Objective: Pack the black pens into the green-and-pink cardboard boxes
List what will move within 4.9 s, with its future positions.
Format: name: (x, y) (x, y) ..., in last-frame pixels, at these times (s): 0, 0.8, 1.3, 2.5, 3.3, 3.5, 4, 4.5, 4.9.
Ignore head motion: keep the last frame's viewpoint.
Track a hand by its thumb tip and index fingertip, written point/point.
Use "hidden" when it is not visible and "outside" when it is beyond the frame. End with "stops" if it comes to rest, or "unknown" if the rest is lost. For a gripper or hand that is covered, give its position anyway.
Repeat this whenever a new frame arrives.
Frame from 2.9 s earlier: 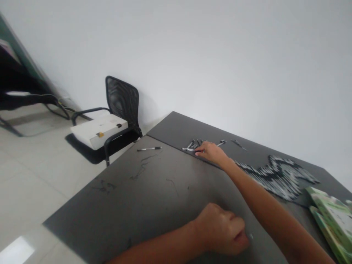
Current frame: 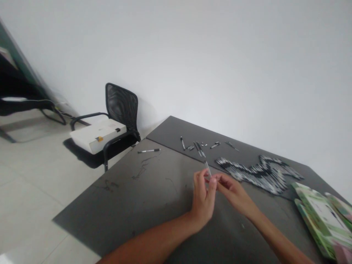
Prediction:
clear pen barrel with black grip: (208, 172) (211, 177) (214, 180) (221, 202) (234, 214) (234, 215) (236, 230) (232, 220) (231, 218)
thin black ink refill: hidden hidden (201, 148) (299, 216) (321, 231) (336, 238) (312, 233) (309, 240) (308, 248)
left hand: (212, 179)/(209, 171) (210, 180)/(213, 191) (213, 183)/(215, 193) (228, 199)/(220, 184) (236, 206)/(234, 211) (235, 203)/(231, 209) (246, 214)/(231, 221) (245, 208)/(230, 219) (241, 204)/(232, 218)
right hand: (213, 181)/(209, 182) (198, 152)/(200, 150) (197, 150)/(200, 147) (281, 214)/(273, 214) (301, 230)/(287, 224) (308, 236)/(294, 230) (287, 233)/(281, 229) (280, 241)/(273, 238) (277, 243)/(262, 239)

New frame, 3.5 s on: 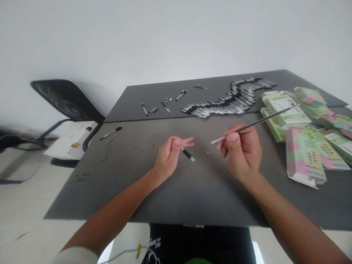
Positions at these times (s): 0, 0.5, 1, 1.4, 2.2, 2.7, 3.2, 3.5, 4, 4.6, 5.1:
clear pen barrel with black grip: (183, 150) (187, 160) (183, 153) (181, 153) (183, 151) (186, 151) (194, 150) (196, 152) (194, 149) (193, 142) (183, 133)
thin black ink refill: (253, 124) (236, 131) (232, 138) (232, 145) (232, 142) (224, 139) (211, 132) (209, 130) hidden hidden hidden
left hand: (178, 139)/(183, 146) (190, 144)/(186, 154) (189, 139)/(185, 153) (186, 137)/(185, 152) (187, 138)/(188, 150) (189, 142)/(189, 150) (200, 152)/(206, 156) (200, 153)/(207, 162) (196, 150)/(204, 159) (192, 145)/(204, 142) (178, 136)/(193, 138)
right hand: (230, 135)/(225, 136) (216, 142)/(214, 141) (210, 151)/(206, 151) (206, 154)/(200, 157) (206, 150)/(201, 150) (203, 149)/(200, 149) (203, 142)/(196, 143) (201, 146)/(196, 132) (227, 125)/(220, 144) (209, 133)/(210, 135) (173, 104)/(174, 102)

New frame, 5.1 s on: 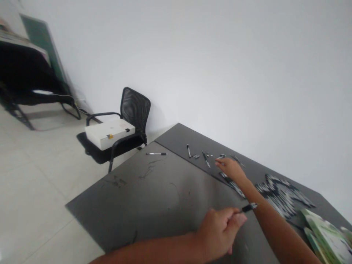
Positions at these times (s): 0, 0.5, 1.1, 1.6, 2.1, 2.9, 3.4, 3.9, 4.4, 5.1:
clear pen barrel with black grip: (241, 211) (243, 210) (243, 212) (241, 212) (240, 213) (233, 212) (240, 239) (247, 245) (249, 248) (252, 252)
small silver pen tip cone: (212, 155) (212, 155) (212, 155) (210, 155) (223, 153) (285, 246) (295, 258) outside outside outside
left hand: (243, 215)/(247, 223) (241, 214)/(244, 216) (241, 215)/(244, 217) unknown
right hand: (216, 164)/(216, 161) (212, 158)/(213, 155) (212, 157)/(213, 154) (210, 156)/(211, 154) (224, 154)/(224, 154) (282, 242)/(266, 240) (289, 256)/(275, 245) outside/(277, 251) outside/(284, 261) outside

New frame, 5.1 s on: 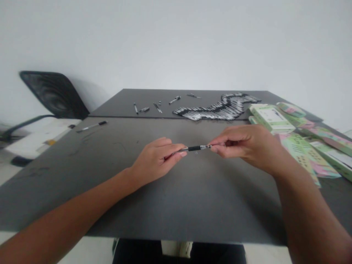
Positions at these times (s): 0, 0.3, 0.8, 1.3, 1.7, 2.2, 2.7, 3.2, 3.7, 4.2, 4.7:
clear pen barrel with black grip: (186, 150) (187, 150) (188, 152) (190, 150) (187, 149) (189, 154) (189, 157) stops
small silver pen tip cone: (209, 147) (209, 149) (206, 151) (203, 140) (200, 132) (200, 137) (196, 140) (194, 137) (194, 138) (196, 137) (199, 138)
left hand: (184, 153)/(187, 149) (184, 153)/(186, 149) (185, 157)/(187, 153) (186, 157)/(189, 156) (188, 156)/(187, 164) (190, 161)/(190, 172) (192, 164)/(191, 174) (191, 162)/(190, 174) (193, 164)/(191, 176) (191, 162)/(191, 172) (192, 163)/(191, 172)
right hand: (211, 150)/(209, 149) (212, 153)/(209, 153) (208, 157)/(209, 154) (204, 141)/(205, 142) (201, 137)/(194, 129) (200, 138)/(186, 134) (195, 139)/(183, 135) (195, 139)/(178, 141) (195, 140)/(179, 140) (196, 138)/(179, 137) (199, 135)/(185, 133)

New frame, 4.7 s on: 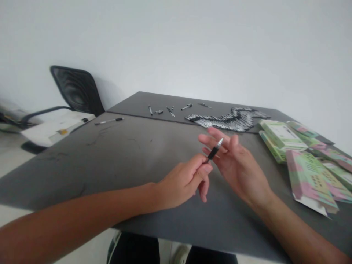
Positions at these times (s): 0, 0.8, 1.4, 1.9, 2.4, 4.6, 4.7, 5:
clear pen barrel with black grip: (208, 160) (207, 159) (207, 159) (207, 160) (206, 158) (181, 114) (182, 115) (189, 119)
small silver pen tip cone: (221, 142) (221, 141) (220, 142) (220, 142) (219, 143) (185, 96) (187, 96) (197, 102)
left hand: (213, 166)/(208, 176) (212, 164)/(207, 175) (212, 165)/(208, 175) (212, 165)/(207, 176) (209, 163)/(205, 173) (180, 119)/(183, 115) (181, 120)/(183, 116) (187, 125)/(190, 123)
right hand: (227, 138)/(210, 136) (226, 137)/(207, 138) (234, 134)/(207, 133) (218, 146)/(214, 139) (218, 146)/(214, 137) unknown

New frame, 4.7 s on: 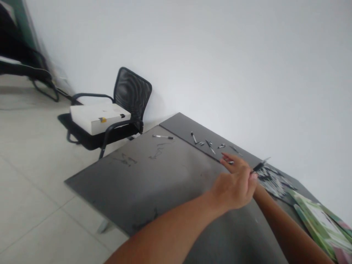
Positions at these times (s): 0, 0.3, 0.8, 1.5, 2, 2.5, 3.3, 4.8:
clear pen barrel with black grip: (252, 172) (259, 178) (271, 188) (265, 187) (281, 209) (274, 223) (280, 237) (280, 238)
small silver pen tip cone: (266, 160) (276, 170) (296, 181) (286, 182) (301, 200) (287, 211) (298, 229) (299, 229)
clear pen cap with black clip: (201, 144) (201, 144) (202, 144) (209, 144) (287, 191) (333, 224) (341, 242) (343, 243)
left hand: (256, 178)/(249, 170) (262, 186)/(255, 180) (272, 194)/(264, 190) (268, 194)/(260, 190) (286, 215)/(280, 218) (284, 232)/(269, 236) (289, 247)/(281, 246) (288, 247)/(281, 252)

